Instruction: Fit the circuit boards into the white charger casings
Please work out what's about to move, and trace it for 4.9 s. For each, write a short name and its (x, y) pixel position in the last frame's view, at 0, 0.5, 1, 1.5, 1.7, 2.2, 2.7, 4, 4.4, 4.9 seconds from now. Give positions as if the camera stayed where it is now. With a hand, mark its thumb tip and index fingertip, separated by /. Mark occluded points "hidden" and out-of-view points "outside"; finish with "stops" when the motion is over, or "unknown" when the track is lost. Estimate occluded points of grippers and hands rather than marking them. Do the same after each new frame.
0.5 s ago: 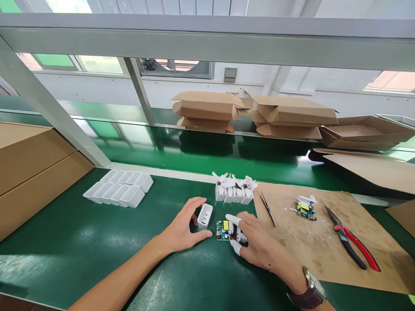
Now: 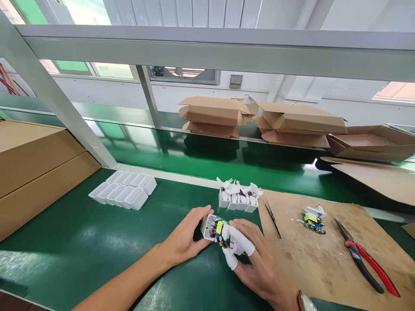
white charger casing: (209, 227) (208, 227) (208, 228) (208, 230) (208, 230) (209, 231) (208, 229) (208, 230) (212, 232) (217, 230)
left hand: (209, 235)/(210, 207) (208, 233)/(211, 208) (207, 234)/(212, 210) (210, 237)/(213, 213) (211, 237)/(213, 214) (208, 237)/(214, 212) (210, 237)/(211, 209) (211, 239)/(211, 209) (212, 245)/(215, 211) (210, 231)/(212, 206)
right hand: (236, 244)/(229, 227) (235, 246)/(228, 224) (235, 246)/(226, 225) (232, 251)/(225, 230) (232, 252)/(227, 230) (232, 252)/(227, 229) (231, 252)/(225, 232) (228, 249)/(225, 228) (223, 250)/(225, 227) (225, 241)/(221, 222)

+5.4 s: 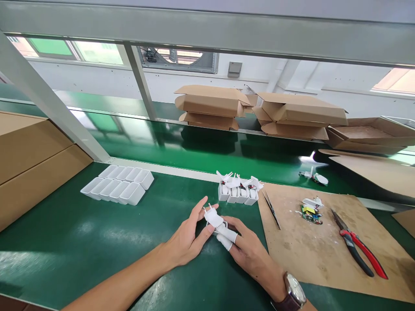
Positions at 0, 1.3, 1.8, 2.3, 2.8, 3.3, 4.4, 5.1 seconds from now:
white charger casing: (217, 225) (219, 228) (221, 228) (219, 233) (215, 225) (202, 192) (214, 192) (214, 192)
green circuit board with white plug: (217, 225) (218, 227) (219, 227) (212, 213) (205, 201) (200, 192) hidden hidden
white charger casing: (147, 180) (147, 180) (147, 180) (147, 180) (147, 180) (147, 180) (195, 202) (212, 229)
green circuit board with white plug: (320, 179) (320, 179) (320, 179) (320, 179) (320, 179) (320, 179) (320, 179) (239, 166)
left hand: (209, 226)/(206, 196) (207, 223)/(211, 207) (207, 224)/(209, 205) (218, 243)/(213, 209) (214, 235)/(209, 203) (204, 197)/(194, 175) (189, 195)/(186, 200) (215, 253)/(221, 226)
right hand: (226, 234)/(215, 228) (222, 234)/(213, 226) (220, 234)/(214, 228) (225, 224)/(214, 220) (227, 224)/(214, 216) (215, 238)/(208, 225) (229, 228)/(221, 215) (239, 173)/(241, 164)

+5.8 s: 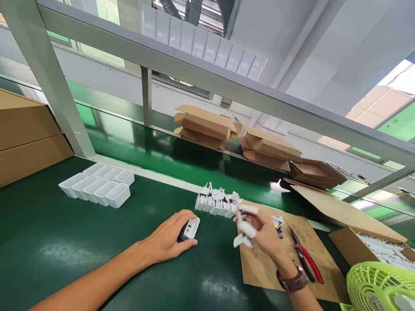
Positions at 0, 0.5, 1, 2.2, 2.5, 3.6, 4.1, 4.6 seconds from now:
white charger casing: (191, 228) (188, 224) (190, 226) (198, 230) (197, 230) (197, 231) (200, 238) (199, 230)
green circuit board with white plug: (245, 220) (209, 237) (225, 223) (233, 226) (226, 225) (227, 224) (222, 234) hidden
left hand: (190, 239)/(196, 220) (189, 237)/(191, 209) (181, 237)/(189, 206) (189, 240)/(198, 212) (189, 238)/(199, 212) (188, 240)/(199, 212) (192, 252)/(201, 215) (193, 239)/(198, 209)
right hand: (239, 220)/(237, 206) (210, 251)/(208, 226) (218, 241)/(216, 223) (213, 249)/(214, 231) (213, 248)/(212, 228) (213, 247)/(210, 228) (206, 251)/(212, 226) (204, 244)/(198, 230)

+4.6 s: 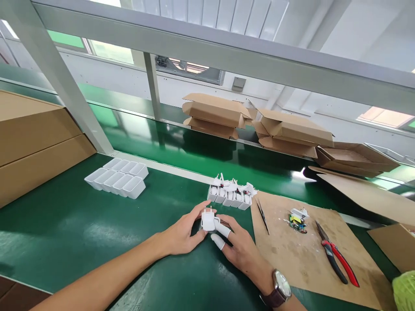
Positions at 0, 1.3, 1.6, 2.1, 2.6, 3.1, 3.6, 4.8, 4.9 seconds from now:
white charger casing: (210, 222) (211, 227) (211, 228) (212, 228) (210, 232) (212, 233) (193, 195) (190, 182) (188, 181)
green circuit board with white plug: hidden (213, 226) (212, 227) (213, 227) (206, 214) (199, 203) (194, 194) hidden hidden
left hand: (206, 229)/(210, 200) (203, 232)/(209, 207) (204, 232)/(210, 208) (204, 233)/(210, 206) (210, 244)/(210, 209) (209, 240)/(212, 211) (193, 202)/(183, 178) (194, 189)/(193, 178) (192, 187)/(190, 177)
right hand: (217, 234)/(210, 221) (219, 237)/(209, 227) (218, 239)/(207, 227) (216, 235)/(214, 223) (219, 227)/(209, 222) (218, 228)/(206, 225) (216, 230)/(210, 220) (239, 207)/(243, 194) (239, 207)/(243, 194)

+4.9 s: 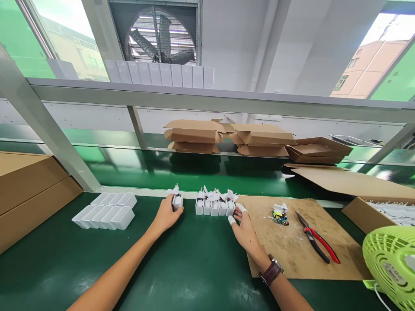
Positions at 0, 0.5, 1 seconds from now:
white charger casing: (200, 207) (199, 207) (203, 178)
row of white chargers with loose plugs: (215, 205) (215, 205) (215, 177)
left hand: (182, 206)/(179, 197) (201, 216)/(193, 200) (208, 183)/(200, 172)
right hand: (229, 216)/(231, 203) (227, 216)/(229, 202) (222, 182)/(223, 176)

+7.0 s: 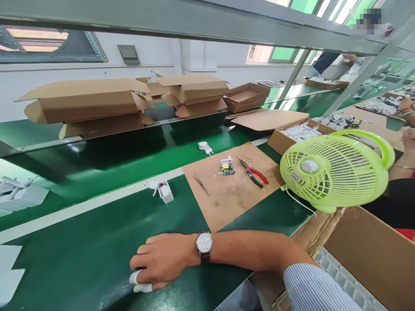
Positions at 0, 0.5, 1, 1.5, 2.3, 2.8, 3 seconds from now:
white charger casing: hidden outside (86, 241) (146, 226) (136, 229) (143, 230) (145, 230)
green circuit board with white plug: (204, 146) (204, 146) (204, 146) (182, 154) (168, 238) (171, 225) (168, 227)
right hand: (136, 290)/(146, 276) (150, 282)/(154, 273) (152, 280)/(156, 271) (183, 156)/(181, 154) (181, 225)/(171, 213) (187, 223)/(168, 215) (184, 223)/(166, 216)

